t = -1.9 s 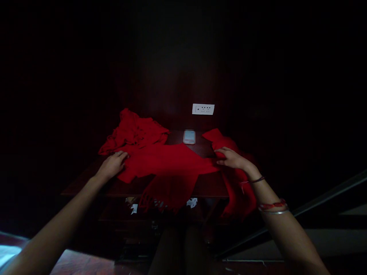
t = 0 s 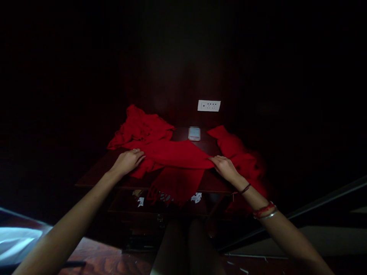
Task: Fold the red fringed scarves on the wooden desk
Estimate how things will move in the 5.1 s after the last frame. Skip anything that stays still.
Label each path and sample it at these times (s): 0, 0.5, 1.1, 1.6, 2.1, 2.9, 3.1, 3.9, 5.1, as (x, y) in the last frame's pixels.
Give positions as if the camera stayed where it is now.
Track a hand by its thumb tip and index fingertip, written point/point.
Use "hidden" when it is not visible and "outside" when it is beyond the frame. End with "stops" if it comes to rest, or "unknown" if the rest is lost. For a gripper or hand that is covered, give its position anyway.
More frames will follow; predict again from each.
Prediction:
red fringed scarf: (175, 159) (167, 159) (165, 156) (186, 158) (179, 162) (182, 160) (178, 162) (174, 157) (172, 160)
left hand: (144, 156)/(143, 157) (194, 169)/(195, 159) (186, 156)/(189, 156) (150, 147)/(155, 144) (157, 164)/(158, 162) (157, 160)/(160, 161) (151, 168)/(153, 169) (180, 169)/(182, 171) (194, 168)/(196, 166)
right hand: (213, 164)/(208, 159) (210, 156)/(206, 154) (213, 160)/(211, 156) (250, 152)/(244, 150) (225, 166)/(223, 166) (232, 159)/(226, 156) (234, 178)/(227, 174) (225, 150)/(223, 149) (234, 172)/(227, 172)

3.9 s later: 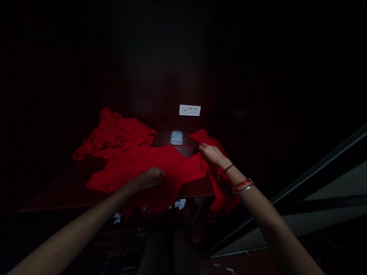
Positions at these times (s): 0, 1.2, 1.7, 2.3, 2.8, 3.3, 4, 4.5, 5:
red fringed scarf: (154, 164) (152, 168) (158, 173) (155, 168) (154, 166) (152, 168) (154, 173) (154, 172) (157, 171)
left hand: (161, 177)/(163, 178) (176, 173)/(178, 172) (179, 149)/(179, 149) (188, 172)/(187, 171) (191, 154)/(196, 154) (186, 165)/(185, 160) (132, 170)/(133, 161) (128, 172)/(128, 161) (126, 162)/(130, 163)
right hand: (206, 154)/(204, 153) (214, 174)/(208, 175) (203, 152)/(197, 150) (215, 180)/(212, 178) (207, 157)/(204, 158) (201, 162)/(202, 163) (190, 176)/(183, 169) (209, 159)/(205, 156) (197, 155)/(193, 153)

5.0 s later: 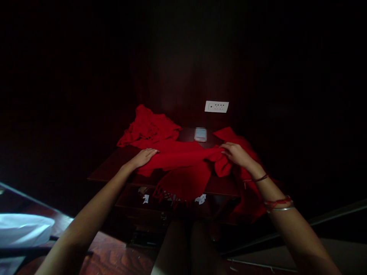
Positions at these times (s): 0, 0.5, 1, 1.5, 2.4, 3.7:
left hand: (156, 152)/(159, 153) (160, 145)/(169, 146) (169, 160)/(169, 151) (166, 156)/(167, 150) (178, 143)/(177, 145) (169, 140)/(174, 134)
right hand: (223, 152)/(219, 151) (205, 158)/(202, 156) (209, 152)/(207, 152) (208, 155)/(207, 150) (212, 163)/(209, 158) (194, 153)/(193, 154)

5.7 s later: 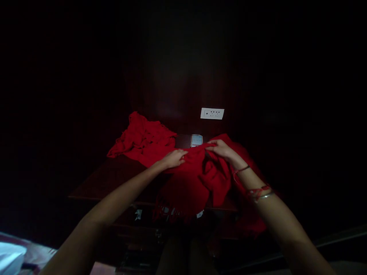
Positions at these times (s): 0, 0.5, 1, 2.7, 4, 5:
red fringed scarf: (188, 176) (186, 173) (176, 169) (182, 164) (191, 165) (194, 166)
left hand: (183, 160)/(188, 152) (175, 168)/(178, 151) (134, 143)/(134, 134) (195, 161)/(194, 154) (186, 163)/(187, 156) (186, 164)/(188, 157)
right hand: (206, 148)/(204, 145) (219, 165)/(217, 163) (195, 159)/(198, 150) (229, 152)/(233, 149) (227, 157)/(225, 151) (223, 179)/(228, 169)

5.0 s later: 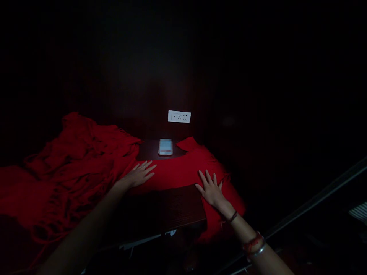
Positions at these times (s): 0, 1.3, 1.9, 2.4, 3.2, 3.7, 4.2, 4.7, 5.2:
red fringed scarf: (163, 174) (167, 175) (164, 173) (159, 171) (160, 173) (152, 164) (148, 163) (179, 162) (174, 163)
left hand: (154, 174)/(157, 165) (166, 170)/(167, 162) (168, 159)/(167, 159) (164, 158)/(163, 158) (165, 157)/(166, 157) (156, 136)/(158, 131) (136, 103)/(138, 95) (190, 129)/(197, 119) (182, 127)/(178, 118)
right hand: (196, 184)/(199, 171) (183, 162)/(183, 155) (188, 179)/(185, 177) (187, 173)/(184, 169) (185, 173)/(181, 170) (182, 152)/(178, 149) (184, 117)/(172, 114) (225, 143)/(218, 136) (217, 141)/(208, 136)

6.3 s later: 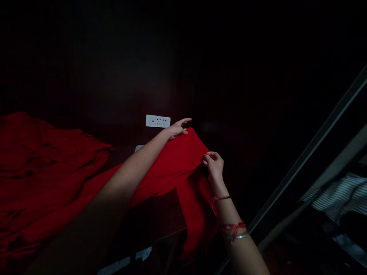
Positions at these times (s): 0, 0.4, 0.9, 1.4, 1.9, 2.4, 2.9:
red fringed scarf: (161, 170) (166, 182) (151, 182) (140, 182) (140, 179) (136, 183) (138, 178)
left hand: (185, 134)/(191, 119) (189, 152)/(196, 147) (163, 189)/(163, 168) (118, 196)/(132, 193) (113, 191)/(133, 187) (124, 196)/(130, 196) (122, 188)/(127, 186)
right hand: (206, 155)/(206, 154) (209, 173)/(204, 168) (206, 163)/(203, 162) (204, 170)/(202, 167) (206, 169)/(204, 168) (149, 188)/(145, 185) (154, 188)/(151, 184)

